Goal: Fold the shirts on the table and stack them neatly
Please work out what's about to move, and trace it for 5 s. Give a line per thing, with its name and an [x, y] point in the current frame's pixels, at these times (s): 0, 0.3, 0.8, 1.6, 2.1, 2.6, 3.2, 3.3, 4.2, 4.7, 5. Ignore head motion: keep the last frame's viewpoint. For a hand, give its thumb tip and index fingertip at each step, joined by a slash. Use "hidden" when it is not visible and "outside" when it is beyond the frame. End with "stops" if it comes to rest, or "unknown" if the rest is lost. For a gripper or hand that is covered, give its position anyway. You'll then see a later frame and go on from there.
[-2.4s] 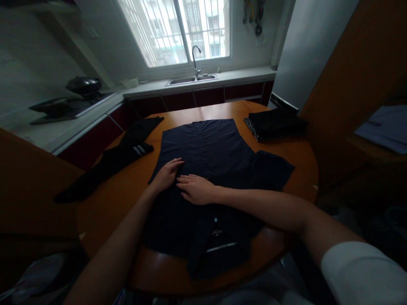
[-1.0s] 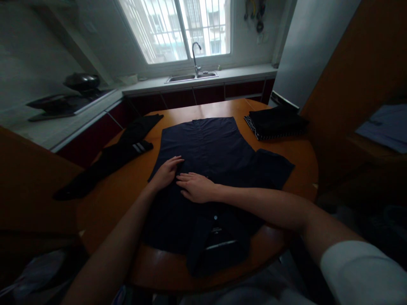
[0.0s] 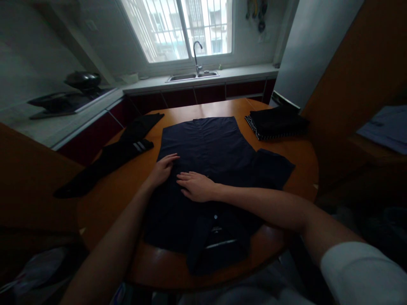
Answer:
left hand: [173, 163]/[180, 158] [169, 162]/[176, 158] [172, 161]/[178, 158] [179, 162]/[184, 159] [179, 163]/[184, 159] [179, 163]/[184, 160] [213, 180]/[222, 173] [224, 177]/[232, 172] [235, 156]/[239, 153] [244, 155]/[247, 150] [267, 188]/[271, 169]
right hand: [182, 192]/[177, 186] [181, 192]/[177, 186] [181, 178]/[175, 172] [287, 163]/[289, 159] [269, 152]/[270, 155] [245, 134]/[244, 136] [253, 152]/[255, 153] [256, 156]/[255, 155] [253, 151]/[256, 154] [252, 155]/[255, 156] [251, 155]/[256, 156]

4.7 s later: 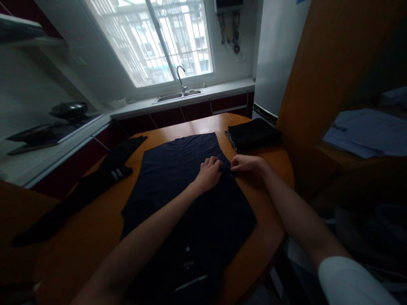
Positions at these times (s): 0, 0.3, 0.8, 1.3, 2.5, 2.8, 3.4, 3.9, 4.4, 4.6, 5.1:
navy button-up shirt: [187, 193] [187, 195] [186, 195] [185, 201] stops
left hand: [222, 173]/[225, 168] [244, 208]/[247, 186] [229, 225]/[245, 214] [146, 191]/[152, 188] [147, 191]/[153, 188] [147, 190]/[153, 188] stops
right hand: [231, 172]/[234, 173] [230, 172]/[235, 172] [227, 155]/[224, 157] [208, 174]/[207, 166] [216, 162]/[217, 156] [206, 177]/[215, 163] [223, 151]/[224, 154] [208, 178]/[215, 188] [208, 190]/[206, 190] [208, 195]/[206, 198] [203, 184]/[197, 181]

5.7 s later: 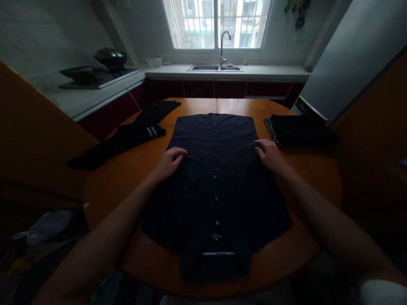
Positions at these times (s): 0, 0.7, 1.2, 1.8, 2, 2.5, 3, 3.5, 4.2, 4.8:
right hand: [255, 149]/[252, 143] [258, 158]/[259, 159] [269, 141]/[260, 137] [252, 151]/[250, 144] [253, 150]/[252, 142] [235, 168]/[232, 155] [235, 170]/[230, 156] [235, 170]/[230, 157] [239, 161]/[237, 150] [236, 166]/[233, 154]

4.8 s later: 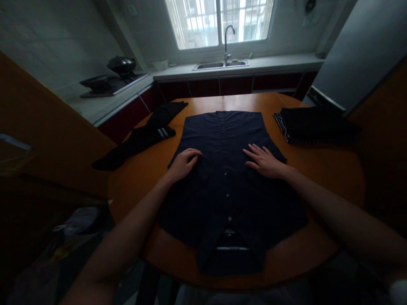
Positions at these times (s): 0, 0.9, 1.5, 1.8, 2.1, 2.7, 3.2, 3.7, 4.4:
left hand: [198, 157]/[203, 156] [199, 157]/[203, 156] [216, 175]/[225, 163] [227, 201]/[238, 181] [225, 200]/[237, 181] [232, 210]/[248, 193] [230, 228]/[232, 225] [225, 195]/[232, 196] [204, 286]/[220, 237]
right hand: [246, 163]/[243, 151] [246, 163]/[242, 151] [246, 163]/[242, 151] [246, 163]/[243, 151] [246, 163]/[243, 151] [246, 163]/[242, 151] [246, 163]/[242, 151] [248, 160]/[243, 149] [264, 269]/[244, 233]

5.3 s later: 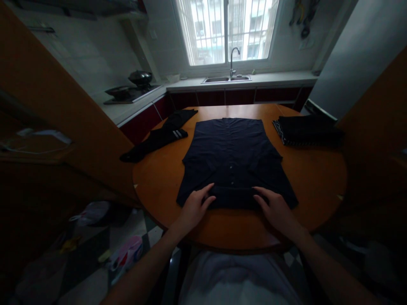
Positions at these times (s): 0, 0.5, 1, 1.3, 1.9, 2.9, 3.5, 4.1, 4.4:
left hand: [213, 196]/[214, 185] [214, 198]/[217, 192] [237, 213]/[240, 192] [241, 214]/[240, 191] [233, 208]/[230, 187] [210, 194]/[213, 195] [209, 196]/[212, 197] [209, 197]/[212, 200] [207, 199]/[213, 200]
right hand: [255, 196]/[251, 190] [255, 191]/[256, 195] [259, 192]/[254, 190] [246, 206]/[234, 190] [243, 208]/[246, 189] [247, 206]/[247, 188] [243, 209]/[240, 190] [214, 226]/[210, 204] [220, 221]/[212, 207]

